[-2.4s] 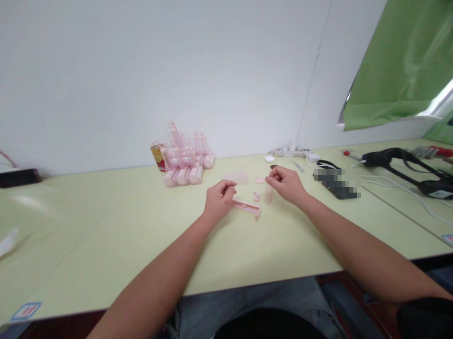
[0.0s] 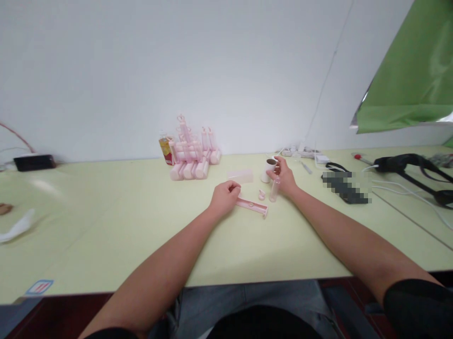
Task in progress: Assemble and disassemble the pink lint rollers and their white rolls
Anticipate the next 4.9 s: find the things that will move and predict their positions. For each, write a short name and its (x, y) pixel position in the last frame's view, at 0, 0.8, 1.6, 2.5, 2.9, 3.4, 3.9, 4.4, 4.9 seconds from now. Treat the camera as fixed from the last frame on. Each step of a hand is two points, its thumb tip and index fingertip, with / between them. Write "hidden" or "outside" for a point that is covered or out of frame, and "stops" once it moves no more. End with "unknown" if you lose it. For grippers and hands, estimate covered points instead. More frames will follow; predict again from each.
white lint roll: (270, 169) (269, 170) (273, 166) (292, 158) (278, 177) (248, 212) (252, 203) stops
round pink end cap: (265, 179) (265, 179) hidden (282, 168) hidden hidden hidden hidden hidden
round pink end cap: hidden (238, 193) (238, 193) (236, 193) (229, 180) (238, 178) (245, 182) (249, 186) (251, 187)
left hand: (239, 189)/(241, 190) (236, 192)/(235, 190) (238, 192)/(235, 191) (237, 194)/(233, 195) (232, 181)/(232, 177) (241, 179)/(241, 177) (247, 182)/(243, 184) (251, 188)/(250, 185) (250, 188)/(252, 186)
right hand: (269, 171)/(274, 158) (268, 175)/(272, 159) (271, 172)/(277, 155) (289, 159)/(292, 156) (274, 188)/(281, 171) (249, 225)/(242, 206) (252, 213)/(246, 198) (252, 211)/(248, 197) (252, 209)/(248, 197)

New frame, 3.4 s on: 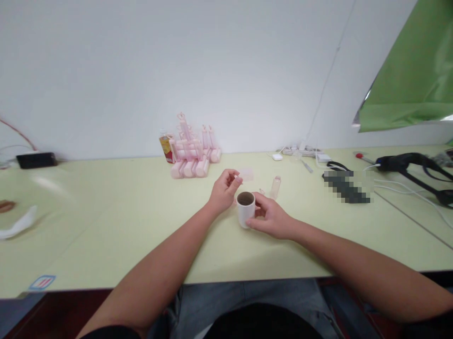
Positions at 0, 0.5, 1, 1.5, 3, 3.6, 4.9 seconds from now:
white lint roll: (246, 210) (250, 202) (251, 203) (252, 202) (233, 179) (229, 174) (249, 187)
pink roller frame: (259, 209) (259, 209) hidden hidden (248, 201) (254, 202) (260, 187)
round pink end cap: (237, 176) (244, 180) (248, 185) (250, 185) hidden (219, 162) hidden
left hand: (241, 178)/(240, 176) (246, 181)/(242, 182) (250, 186)/(249, 183) (250, 186)/(251, 184) (228, 168)/(227, 166) (227, 167)/(220, 159) (249, 180)/(242, 170)
right hand: (248, 223)/(241, 205) (251, 212)/(246, 197) (251, 209)/(247, 195) (251, 207)/(248, 195) (258, 206)/(247, 199) (258, 208)/(250, 200) (259, 187)/(257, 188)

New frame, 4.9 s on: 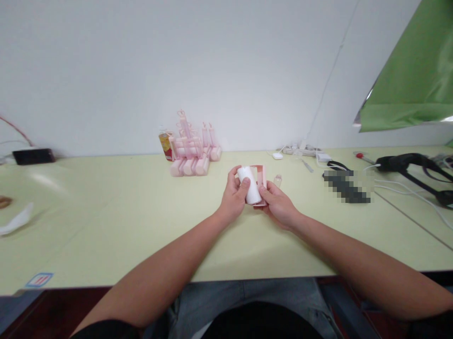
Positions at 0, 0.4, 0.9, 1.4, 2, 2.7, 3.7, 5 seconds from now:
white lint roll: (249, 186) (252, 187) (252, 185) (253, 194) (251, 200) stops
pink roller frame: (260, 186) (263, 184) (264, 182) (264, 194) (253, 210) (252, 211) (251, 213) (262, 204)
left hand: (249, 179)/(243, 169) (251, 181)/(246, 166) (268, 199)/(244, 164) (254, 209)/(265, 178) (244, 212)/(262, 189) (241, 213)/(262, 191) (247, 215)/(262, 192) (253, 214)/(263, 195)
right hand: (259, 186)/(257, 187) (261, 186)/(256, 186) (264, 184)/(254, 179) (259, 193)/(259, 182) (259, 208)/(257, 199) (260, 209)/(253, 200) (262, 211)/(252, 203) (253, 214)/(250, 205)

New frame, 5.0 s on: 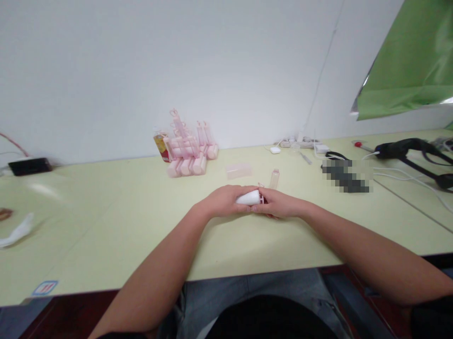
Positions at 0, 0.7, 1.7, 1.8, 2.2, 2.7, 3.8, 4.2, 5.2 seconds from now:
white lint roll: (248, 198) (249, 198) (250, 199) (250, 199) (250, 199) (250, 199) (250, 199) (250, 200) (231, 181)
pink roller frame: (260, 200) (258, 207) (258, 208) (258, 208) (258, 208) (258, 208) (258, 209) (257, 209) (240, 185)
left hand: (252, 210)/(261, 191) (253, 210)/(254, 196) (253, 211)/(255, 195) (253, 211)/(255, 195) (253, 211)/(256, 195) (252, 210)/(256, 194) (252, 211)/(256, 195) (252, 211)/(255, 196) (239, 177)/(236, 176)
right hand: (253, 210)/(249, 202) (255, 186)/(252, 202) (255, 189)/(254, 203) (255, 189)/(253, 204) (256, 189)/(253, 205) (255, 190)/(255, 205) (255, 191)/(256, 206) (255, 191)/(256, 206) (273, 175)/(270, 177)

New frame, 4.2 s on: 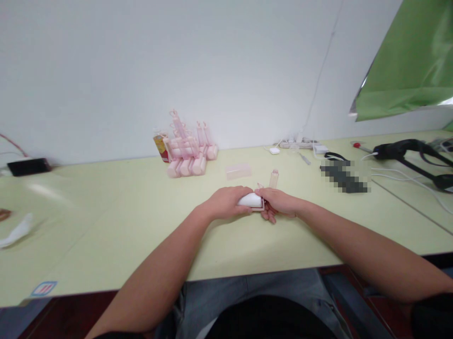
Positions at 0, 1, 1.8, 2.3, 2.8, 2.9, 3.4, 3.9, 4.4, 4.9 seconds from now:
white lint roll: (250, 201) (231, 181) (229, 184) (235, 190) (238, 191) (238, 191) (241, 191) (244, 194) (243, 191) (228, 182)
pink roller frame: (257, 209) (240, 185) (239, 185) (244, 193) (246, 197) (246, 197) (248, 199) (251, 201) (250, 198) (237, 185)
translucent pink roller handle: (273, 180) (271, 185) (269, 179) (255, 197) (256, 200) (256, 200) (257, 201) (259, 202) (259, 198) (258, 188)
left hand: (251, 211)/(255, 196) (239, 178)/(236, 177) (239, 178)/(239, 178) (246, 188)/(245, 182) (248, 192)/(248, 183) (249, 192)/(248, 183) (253, 194)/(251, 184) (256, 194)/(254, 185) (252, 191)/(250, 181) (238, 176)/(233, 172)
right hand: (255, 192)/(255, 207) (273, 175)/(269, 178) (266, 184)/(262, 179) (253, 203)/(249, 202) (253, 204)/(252, 208) (253, 205)/(253, 209) (252, 206)/(251, 210) (254, 210)/(254, 212) (256, 205)/(258, 207) (260, 195)/(255, 188)

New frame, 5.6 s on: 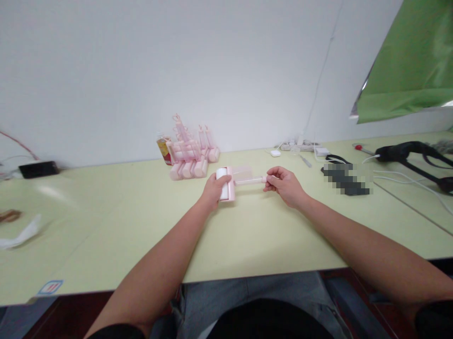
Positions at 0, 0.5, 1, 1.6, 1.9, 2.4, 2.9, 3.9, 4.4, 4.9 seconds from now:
white lint roll: (222, 185) (230, 184) (231, 180) (224, 199) (222, 204) (220, 207) (214, 202) (207, 203) (204, 203) (207, 200)
pink roller frame: (231, 185) (236, 190) (237, 181) (232, 193) (229, 199) (228, 236) (223, 229) (216, 195) (214, 195) (217, 191)
translucent pink roller handle: (249, 181) (253, 191) (252, 191) (261, 202) (263, 205) (261, 206) (251, 199) (248, 202) (248, 205) (248, 198)
pink hanging loop cap: (268, 179) (268, 193) (265, 192) (264, 196) (264, 198) (263, 202) (257, 196) (254, 202) (253, 204) (253, 199)
left hand: (231, 176)/(228, 175) (241, 187)/(231, 167) (249, 197)/(246, 188) (263, 209)/(255, 205) (266, 215)/(256, 209) (269, 214)/(258, 208) (260, 203)/(250, 201) (246, 205)/(243, 207) (247, 205)/(244, 206) (247, 201)/(245, 200)
right hand: (266, 178)/(269, 175) (260, 188)/(256, 187) (259, 188)/(256, 187) (263, 189)/(259, 190) (263, 188)/(261, 187) (260, 192)/(258, 190) (256, 190)/(258, 197) (251, 204)/(258, 213) (248, 205)/(258, 216) (253, 195)/(257, 209)

